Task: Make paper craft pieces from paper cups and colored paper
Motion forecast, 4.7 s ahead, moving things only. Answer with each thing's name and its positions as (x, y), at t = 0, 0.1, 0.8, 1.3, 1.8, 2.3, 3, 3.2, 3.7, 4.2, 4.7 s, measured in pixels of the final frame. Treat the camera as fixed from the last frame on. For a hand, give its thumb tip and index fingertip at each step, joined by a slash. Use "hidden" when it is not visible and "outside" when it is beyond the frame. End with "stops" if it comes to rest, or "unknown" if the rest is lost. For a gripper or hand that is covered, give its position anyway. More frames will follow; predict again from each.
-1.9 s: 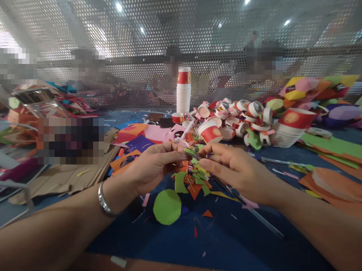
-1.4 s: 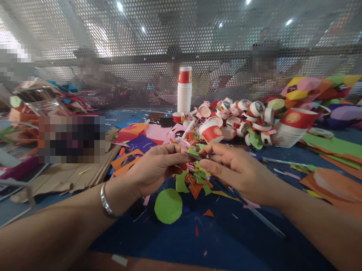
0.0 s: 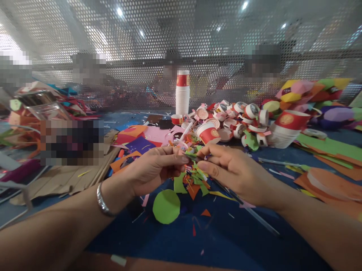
dark-handled scissors: (206, 160) (207, 160) (207, 159) (207, 159) (206, 160) (206, 161) (206, 161) (207, 161) (208, 161) (209, 159) (211, 152)
left hand: (191, 160)/(184, 160) (192, 160)/(183, 160) (189, 155)/(185, 155) (191, 156)/(185, 157) (192, 156)/(187, 157) (191, 156)/(187, 157) (191, 157)/(185, 158) (191, 157)/(185, 158) (192, 157)/(182, 159) (190, 155)/(181, 158) (187, 152)/(177, 157)
right hand: (195, 163)/(198, 167) (195, 163)/(198, 167) (194, 163)/(198, 163) (194, 166)/(198, 163) (195, 167)/(199, 164) (195, 168)/(201, 166) (194, 164)/(199, 165) (195, 168)/(201, 167) (194, 166)/(201, 165) (197, 160)/(198, 162) (204, 149)/(204, 155)

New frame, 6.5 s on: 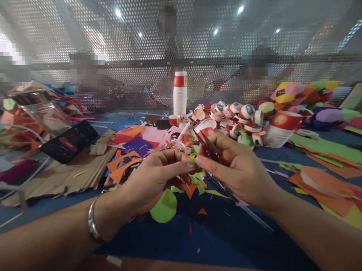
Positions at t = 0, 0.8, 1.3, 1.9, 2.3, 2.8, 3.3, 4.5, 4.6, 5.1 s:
dark-handled scissors: (213, 153) (208, 156) (205, 161) (205, 162) (205, 163) (206, 161) (206, 158) (223, 207) (223, 208) (226, 212)
small green paper piece: (192, 160) (191, 158) (182, 153) (181, 155) (181, 156) (182, 156) (179, 152) (195, 202) (192, 202) (189, 202)
left hand: (199, 163)/(191, 165) (193, 160)/(187, 161) (184, 153)/(179, 153) (185, 155)/(177, 155) (185, 156)/(178, 154) (185, 156)/(177, 156) (180, 152)/(174, 151) (193, 199)/(198, 201) (190, 194)/(197, 196) (183, 173)/(179, 177)
right hand: (196, 159)/(201, 156) (194, 157)/(200, 165) (192, 159)/(197, 170) (189, 164)/(198, 171) (190, 164)/(199, 172) (189, 162)/(200, 171) (194, 159)/(200, 168) (214, 204)/(225, 206) (214, 205)/(223, 204) (219, 206)/(225, 195)

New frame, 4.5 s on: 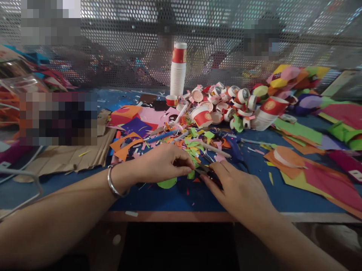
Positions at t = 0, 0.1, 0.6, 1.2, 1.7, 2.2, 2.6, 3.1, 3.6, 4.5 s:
dark-handled scissors: (213, 175) (213, 176) (216, 178) (223, 181) (215, 181) stops
green paper circle on cup base: (167, 182) (167, 182) (167, 182) (174, 165) (189, 144) (181, 143) (180, 140) (187, 143) (193, 150) (194, 152)
blue hot glue gun: (235, 149) (235, 149) (235, 149) (235, 149) (235, 149) (235, 149) (242, 137) (250, 130) (230, 130) (230, 131)
left hand: (190, 171)/(193, 173) (187, 168)/(193, 169) (182, 152)/(178, 155) (171, 178)/(180, 155) (195, 159)/(187, 137) (191, 162)/(180, 136) (191, 157)/(183, 132) (195, 166)/(190, 137) (201, 172)/(199, 143) (202, 173)/(200, 144)
right hand: (205, 175)/(213, 175) (205, 175)/(212, 174) (210, 175)/(214, 168) (218, 176)/(218, 171) (236, 168)/(234, 163) (231, 149)/(235, 146) (247, 142)/(245, 140) (232, 144)/(239, 148) (210, 149)/(217, 145) (208, 151)/(214, 147)

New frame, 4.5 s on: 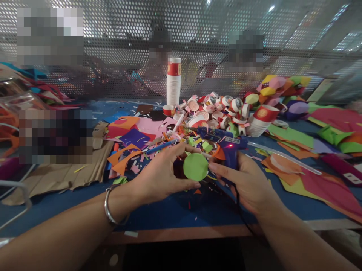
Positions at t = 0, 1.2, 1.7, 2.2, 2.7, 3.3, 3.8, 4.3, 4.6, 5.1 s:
green paper circle on cup base: (196, 166) (180, 141) (180, 137) (178, 135) (174, 133) (175, 135) stops
blue hot glue gun: (230, 147) hidden hidden (226, 107) (228, 122) (226, 129) (224, 131) (226, 130) (227, 129) (228, 136)
left hand: (204, 187)/(200, 156) (186, 150)/(180, 141) (180, 140)/(176, 145) (180, 139)/(180, 142) (175, 134)/(169, 140) (176, 136)/(172, 141) (171, 132)/(172, 139) (172, 131)/(172, 140) (170, 130)/(172, 137) (173, 130)/(174, 136)
right hand: (209, 163)/(214, 157) (234, 141)/(235, 146) (233, 121)/(236, 125) (215, 133)/(220, 145) (213, 138)/(214, 148) (212, 144)/(219, 158) (210, 146)/(217, 160) (209, 144)/(216, 159) (209, 142)/(215, 158) (212, 143)/(221, 158)

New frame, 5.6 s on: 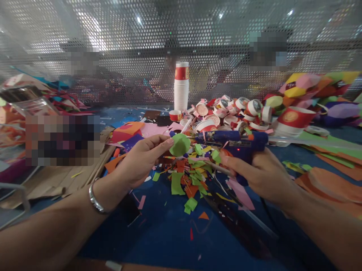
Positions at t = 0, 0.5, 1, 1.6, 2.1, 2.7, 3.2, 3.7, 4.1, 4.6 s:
left hand: (177, 139)/(179, 146) (174, 138)/(178, 145) (171, 140)/(178, 144) (174, 144)/(180, 146) (175, 144)/(177, 141) (179, 149)/(179, 142) (180, 149)/(181, 142) (180, 150)/(180, 144) (181, 150)/(180, 145) (180, 147)/(179, 144)

